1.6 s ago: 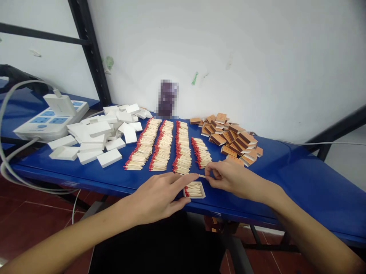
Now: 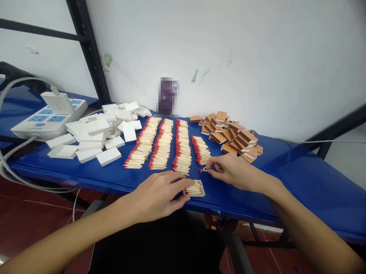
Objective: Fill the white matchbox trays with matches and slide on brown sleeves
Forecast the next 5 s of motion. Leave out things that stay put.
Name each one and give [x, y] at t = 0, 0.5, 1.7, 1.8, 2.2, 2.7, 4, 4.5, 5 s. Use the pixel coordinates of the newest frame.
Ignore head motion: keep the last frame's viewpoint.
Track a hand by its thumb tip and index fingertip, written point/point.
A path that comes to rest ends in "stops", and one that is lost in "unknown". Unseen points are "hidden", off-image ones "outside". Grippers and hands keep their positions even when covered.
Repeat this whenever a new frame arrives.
red-tipped match: [204, 169] [207, 170] [194, 184] [194, 185] hidden hidden hidden hidden hidden
left hand: [188, 195]/[195, 185] [188, 196]/[196, 180] [188, 196]/[194, 184] [188, 195]/[195, 183] [189, 196]/[192, 189] [188, 196]/[194, 183] [186, 193]/[188, 178] [186, 192]/[189, 187] [188, 194]/[194, 190]
right hand: [209, 170]/[212, 174] [212, 170]/[216, 175] [198, 186]/[201, 192] [200, 187]/[201, 192] [210, 167]/[210, 169] [210, 164]/[209, 166] [199, 183]/[203, 188] [197, 181]/[196, 185] [198, 190]/[195, 185]

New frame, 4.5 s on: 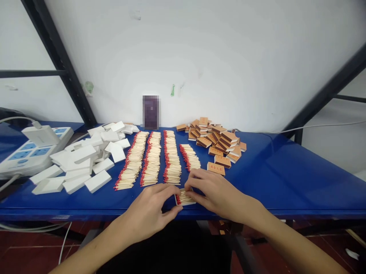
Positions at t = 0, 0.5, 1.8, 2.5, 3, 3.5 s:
white matchbox tray with matches: [185, 198] [186, 196] [186, 197] [187, 201] [187, 202] [181, 208]
brown matchbox sleeve: [216, 168] [216, 168] [216, 182] [203, 200] [203, 200] [191, 206]
left hand: [180, 205]/[182, 199] [181, 206]/[186, 201] [179, 205]/[189, 199] [180, 205]/[191, 193] [181, 208]/[193, 191] [188, 232]/[189, 187]
right hand: [189, 191]/[189, 195] [190, 200]/[187, 196] [218, 187]/[214, 185] [208, 205]/[203, 198] [206, 207]/[204, 202] [199, 214]/[196, 211]

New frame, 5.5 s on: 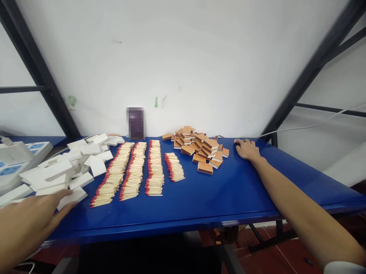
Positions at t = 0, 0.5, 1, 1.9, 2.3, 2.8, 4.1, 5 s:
white matchbox tray: hidden hidden hidden [144, 241] [152, 220] [158, 215] [159, 212] [161, 216]
red-tipped match: hidden hidden hidden [180, 181] [181, 186] [181, 186] [153, 219] hidden
right hand: [236, 146]/[236, 141] [235, 145]/[234, 141] [240, 137]/[238, 133] [183, 179]/[182, 182] [183, 185]/[182, 188] [184, 184]/[184, 187] [185, 183]/[183, 184] [182, 181]/[182, 186]

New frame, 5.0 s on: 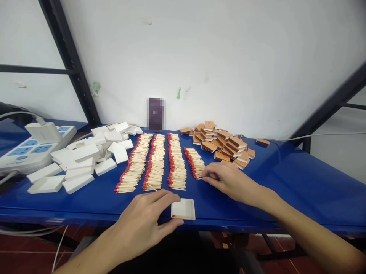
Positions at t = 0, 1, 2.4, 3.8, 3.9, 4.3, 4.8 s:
red-tipped match: [201, 178] [202, 178] [193, 189] hidden hidden hidden hidden
red-tipped match: hidden hidden hidden [201, 177] [201, 177] [201, 178] [191, 190]
left hand: [179, 218]/[181, 203] [179, 218]/[181, 203] [177, 213]/[183, 189] [178, 215]/[182, 207] [177, 214]/[183, 206] [177, 214]/[182, 205] [178, 213]/[181, 193]
right hand: [205, 177]/[204, 181] [204, 177]/[200, 179] [197, 190]/[198, 192] [205, 176]/[201, 177] [205, 176]/[201, 177] [205, 176]/[201, 179] [196, 191]/[198, 193]

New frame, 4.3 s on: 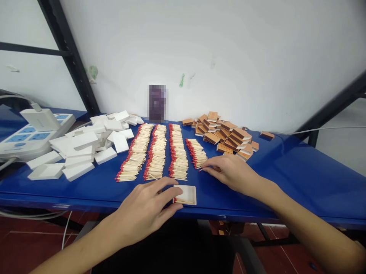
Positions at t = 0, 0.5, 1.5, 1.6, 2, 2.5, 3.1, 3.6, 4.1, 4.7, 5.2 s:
red-tipped match: [202, 169] [192, 180] hidden hidden hidden hidden hidden hidden hidden hidden hidden
red-tipped match: hidden hidden hidden hidden [201, 166] [201, 166] [194, 173] hidden hidden hidden hidden
left hand: [178, 202]/[183, 195] [179, 202]/[182, 183] [179, 203]/[180, 197] [179, 203]/[180, 197] [179, 203]/[180, 196] [179, 203]/[180, 196] [179, 203]/[180, 184] [179, 203]/[177, 192] [178, 204]/[177, 193] [180, 203]/[179, 191] [179, 204]/[180, 189]
right hand: [206, 167]/[202, 169] [197, 181]/[200, 184] [206, 165]/[203, 168] [205, 166]/[202, 168] [205, 165]/[202, 168] [203, 165]/[201, 168] [197, 173]/[199, 176] [204, 168]/[201, 170] [205, 166]/[203, 169] [204, 168]/[205, 172] [205, 169]/[209, 174]

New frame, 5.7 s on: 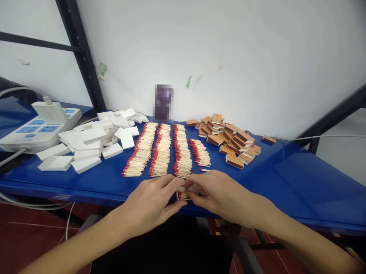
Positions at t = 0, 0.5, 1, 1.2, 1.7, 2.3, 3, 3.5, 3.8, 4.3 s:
red-tipped match: hidden hidden hidden hidden hidden hidden hidden [205, 164] [200, 167] [188, 188]
left hand: [183, 201]/[184, 189] [184, 200]/[186, 187] [184, 201]/[186, 184] [184, 200]/[186, 187] [184, 199]/[186, 187] [184, 200]/[188, 181] [184, 200]/[187, 185] [183, 200]/[185, 191] [184, 199]/[187, 179] [183, 200]/[186, 194]
right hand: [189, 193]/[192, 195] [211, 169]/[211, 172] [194, 189]/[196, 194] [204, 171]/[202, 170] [208, 165]/[208, 170] [195, 185]/[197, 191] [199, 176]/[199, 178] [209, 164]/[209, 168] [208, 169]/[210, 174] [204, 172]/[207, 179]

